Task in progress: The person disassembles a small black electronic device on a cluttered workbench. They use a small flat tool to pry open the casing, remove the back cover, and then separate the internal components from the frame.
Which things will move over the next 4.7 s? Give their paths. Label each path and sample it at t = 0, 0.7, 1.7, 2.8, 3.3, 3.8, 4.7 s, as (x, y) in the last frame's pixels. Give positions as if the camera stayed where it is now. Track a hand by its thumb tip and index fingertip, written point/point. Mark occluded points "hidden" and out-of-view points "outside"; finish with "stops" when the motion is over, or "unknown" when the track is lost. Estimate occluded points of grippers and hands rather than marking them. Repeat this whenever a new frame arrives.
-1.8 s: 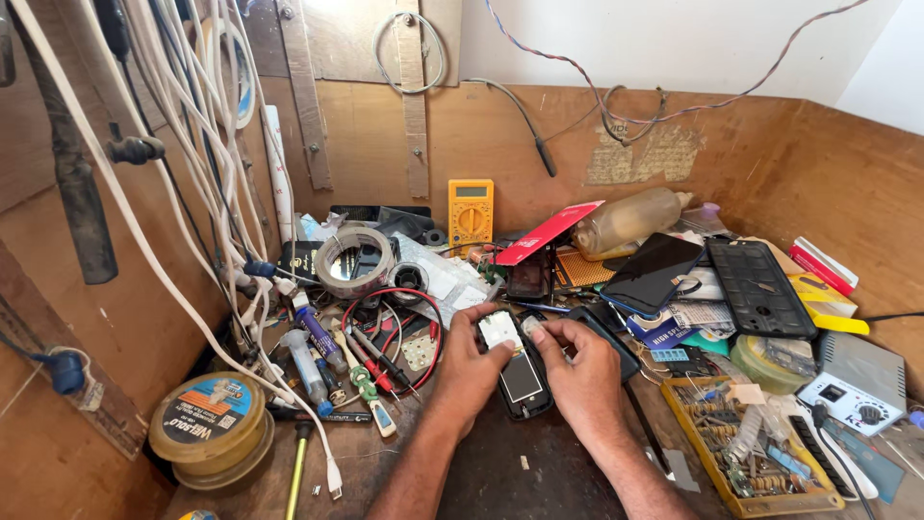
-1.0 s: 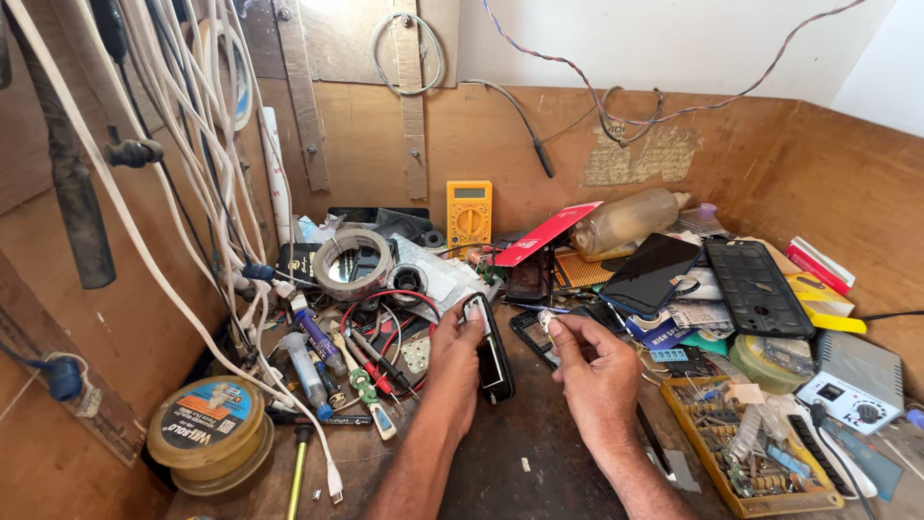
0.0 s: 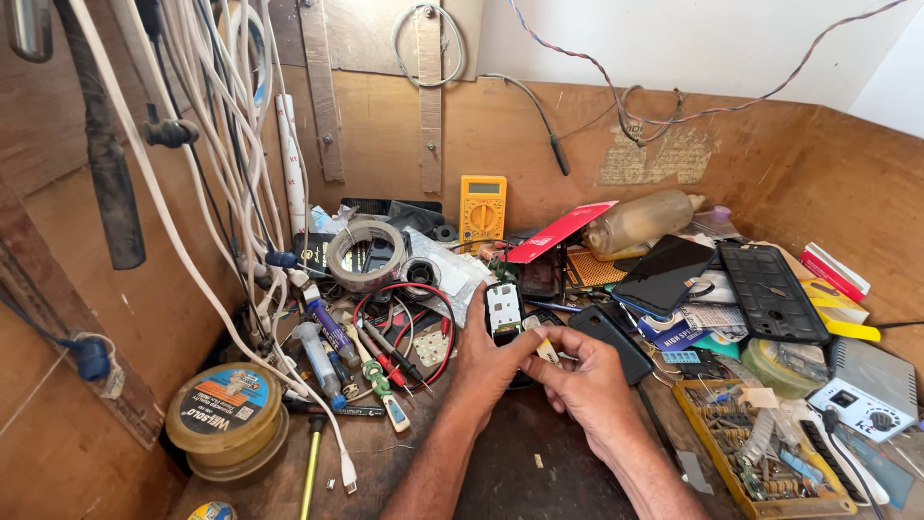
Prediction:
phone circuit board with screen: (504, 318) (487, 312) (484, 316) (481, 313) (465, 330) (460, 325) (472, 327)
black plastic phone frame: (514, 347) (500, 327) (497, 331) (491, 334) (487, 330) (495, 320) (515, 324)
white and yellow utility knife: (543, 344) (529, 312) (515, 315) (508, 322) (505, 322) (525, 325) (558, 333)
left hand: (537, 335)/(485, 285) (519, 329)/(464, 271) (518, 332)/(463, 276) (511, 337)/(455, 280) (460, 304)/(476, 302) (425, 293)/(469, 281) (433, 295)/(475, 278)
right hand: (524, 361)/(527, 337) (521, 310)/(528, 294) (512, 306)/(514, 304) (501, 313)/(503, 311) (497, 322)/(504, 335) (509, 325)/(518, 319) (539, 330)/(554, 325)

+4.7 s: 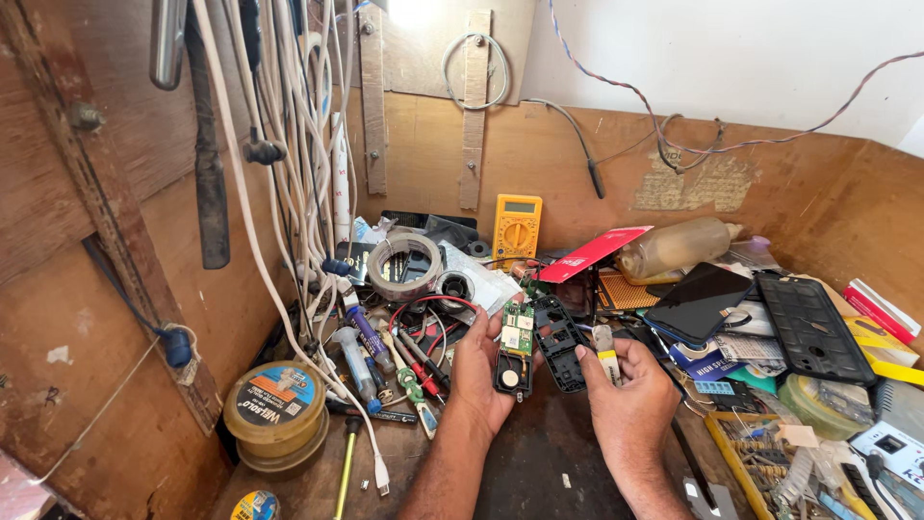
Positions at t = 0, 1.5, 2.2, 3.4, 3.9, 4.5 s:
phone circuit board with screen: (515, 344) (526, 361) (536, 355) (546, 343) (556, 335) (581, 344)
black plastic phone frame: (560, 344) (600, 358) (596, 341) stops
white and yellow utility knife: (606, 355) (650, 369) (723, 430) stops
left hand: (480, 310)/(520, 296) (518, 331)/(534, 308) (519, 327)/(528, 304) (538, 338)/(515, 302) (534, 330)/(530, 310) (537, 325)/(554, 325)
right hand: (584, 351)/(599, 347) (629, 365)/(655, 352) (553, 374)/(564, 358) (587, 357)/(579, 339) (583, 363)/(587, 340) (622, 348)/(627, 334)

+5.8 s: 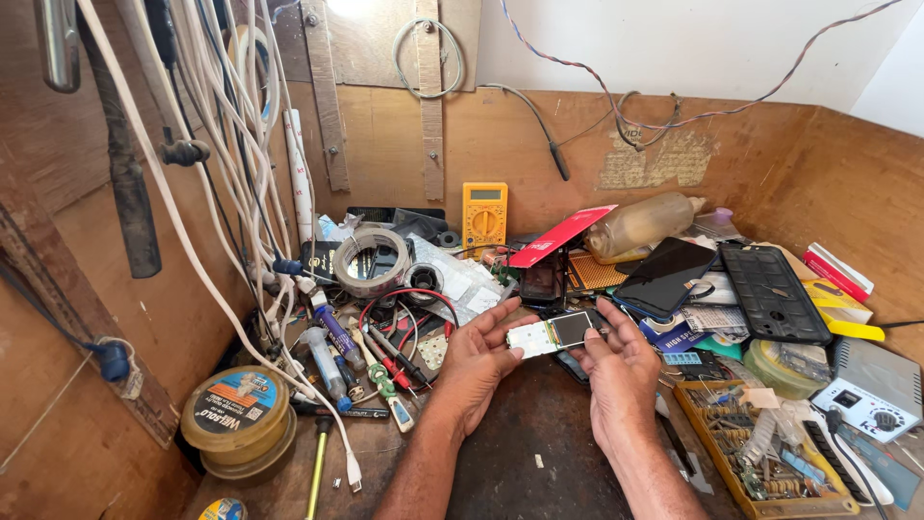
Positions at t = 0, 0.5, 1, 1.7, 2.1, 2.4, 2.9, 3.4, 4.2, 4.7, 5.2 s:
phone circuit board with screen: (552, 335) (552, 335) (544, 341) (516, 319) (514, 329) (521, 360) (519, 377) stops
red multimeter probe: (390, 367) (390, 367) (390, 367) (390, 367) (390, 367) (390, 367) (402, 370) (414, 374) (558, 315) (589, 279) (584, 258)
black multimeter probe: (403, 361) (403, 361) (403, 361) (403, 361) (403, 361) (403, 361) (413, 362) (422, 363) (570, 336) (599, 299) (594, 275)
left hand: (522, 354)/(517, 300) (544, 355)/(525, 307) (543, 362)/(534, 316) (495, 311)/(518, 299) (501, 314)/(516, 313) (519, 335)/(504, 344) (449, 314)/(441, 320) (390, 311)/(380, 304) (564, 254)/(543, 247) (521, 220)/(520, 217) (519, 203)/(519, 199)
right hand: (591, 331)/(598, 302) (588, 331)/(594, 303) (567, 328)/(572, 302) (575, 319)/(569, 302) (566, 324)/(564, 308) (559, 333)/(560, 317) (555, 338)/(557, 326) (568, 332)/(568, 321) (548, 342)/(548, 324) (586, 295)/(591, 293) (581, 274)/(587, 273)

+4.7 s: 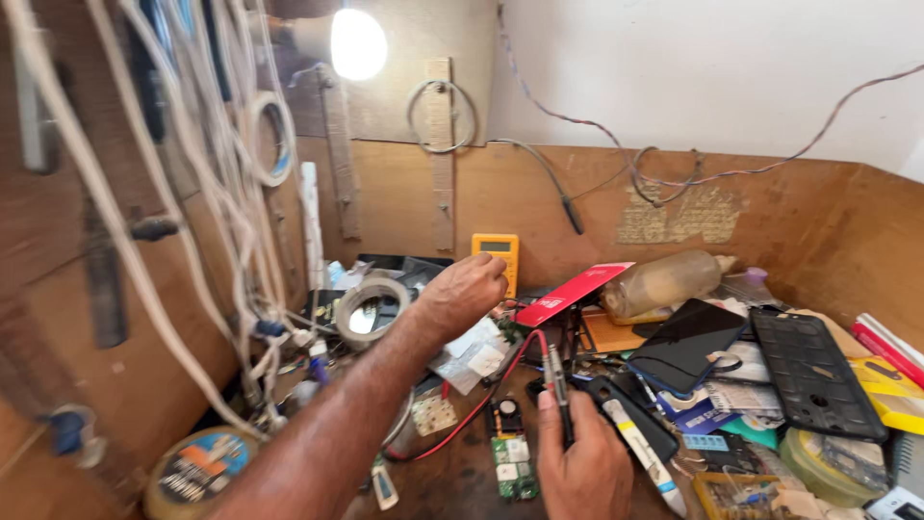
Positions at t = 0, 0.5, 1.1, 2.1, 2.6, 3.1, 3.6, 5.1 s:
red multimeter probe: (550, 378) (556, 345) (561, 355) (539, 378) (432, 428) (436, 427) (445, 444) (453, 451)
black multimeter probe: (562, 403) (568, 364) (573, 374) (556, 404) (545, 400) (518, 436) (537, 450) (542, 463)
left hand: (492, 296)/(492, 292) (500, 272)/(500, 267) (505, 260)/(494, 258) (515, 382)/(516, 387) (410, 384)/(429, 383) (449, 424)/(453, 404) (460, 446)/(457, 426) (463, 452)/(458, 437)
right hand: (547, 397)/(557, 391) (551, 363)/(562, 361) (555, 369)/(564, 370) (542, 408)/(545, 407) (540, 413)/(525, 425) (521, 432)/(507, 427) (539, 435)/(533, 443) (531, 472)/(532, 460)

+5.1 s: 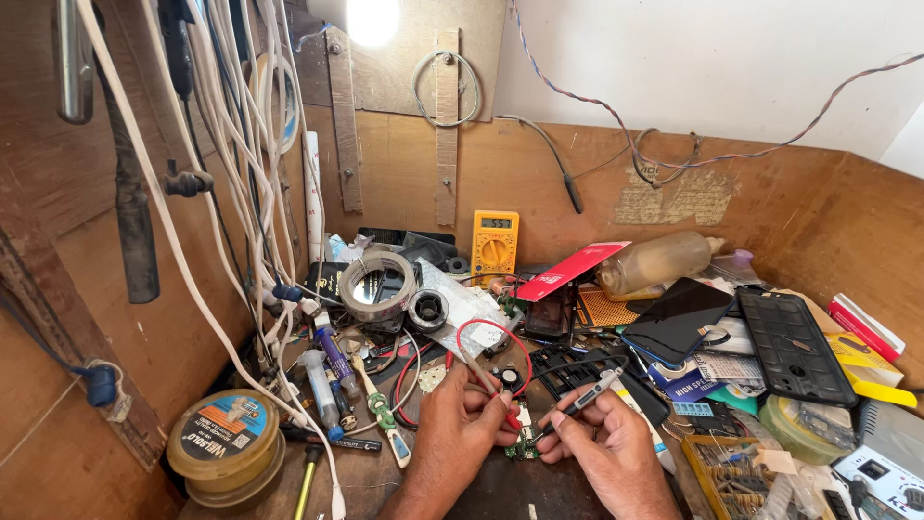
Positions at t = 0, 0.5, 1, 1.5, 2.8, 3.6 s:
red multimeter probe: (497, 396) (499, 397) (497, 396) (497, 397) (480, 378) (423, 361)
black multimeter probe: (573, 407) (579, 403) (576, 405) (577, 406) (582, 385) hidden
left hand: (504, 397)/(497, 386) (508, 396)/(501, 387) (505, 397)/(499, 387) (504, 398)/(499, 386) (487, 372)/(480, 363) (438, 360)/(419, 352)
right hand: (561, 417)/(560, 407) (563, 420)/(562, 410) (559, 412)/(563, 406) (560, 411)/(563, 408) (569, 409)/(564, 383) (570, 401)/(564, 383)

